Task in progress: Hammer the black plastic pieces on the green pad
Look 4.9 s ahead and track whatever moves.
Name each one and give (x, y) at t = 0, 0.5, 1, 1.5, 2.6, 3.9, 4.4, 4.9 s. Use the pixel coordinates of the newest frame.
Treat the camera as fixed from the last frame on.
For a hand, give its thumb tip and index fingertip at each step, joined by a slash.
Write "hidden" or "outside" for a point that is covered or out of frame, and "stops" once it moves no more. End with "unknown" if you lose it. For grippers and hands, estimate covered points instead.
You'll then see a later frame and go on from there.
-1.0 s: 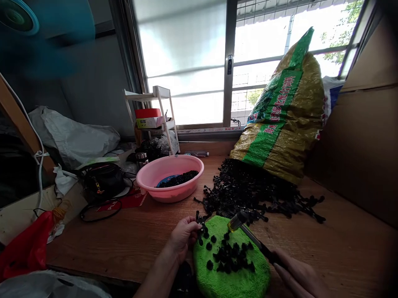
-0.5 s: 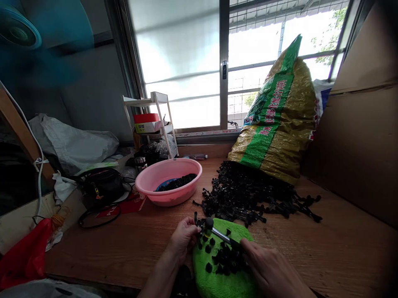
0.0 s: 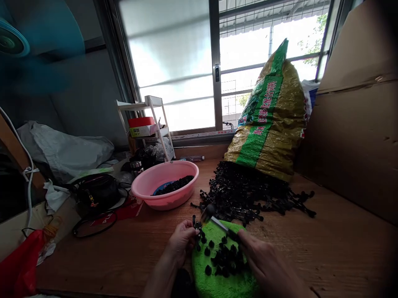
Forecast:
small mallet with metal shaft and black grip: (224, 228) (221, 233) (247, 233) (245, 236) (223, 249) hidden hidden (233, 248)
black plastic sprue with attached pieces: (198, 229) (197, 230) (197, 230) (199, 230) (196, 227) (204, 234) (208, 240) (206, 241)
left hand: (198, 232)/(193, 229) (199, 233)/(193, 230) (200, 232)/(195, 231) (204, 232)/(197, 232) (203, 232)/(195, 233) (204, 237)/(202, 231) (206, 243)/(205, 236) (206, 243)/(205, 236)
right hand: (241, 245)/(238, 247) (240, 245)/(240, 252) (262, 251)/(260, 260) (263, 255)/(261, 262) (253, 269)/(247, 270) unknown

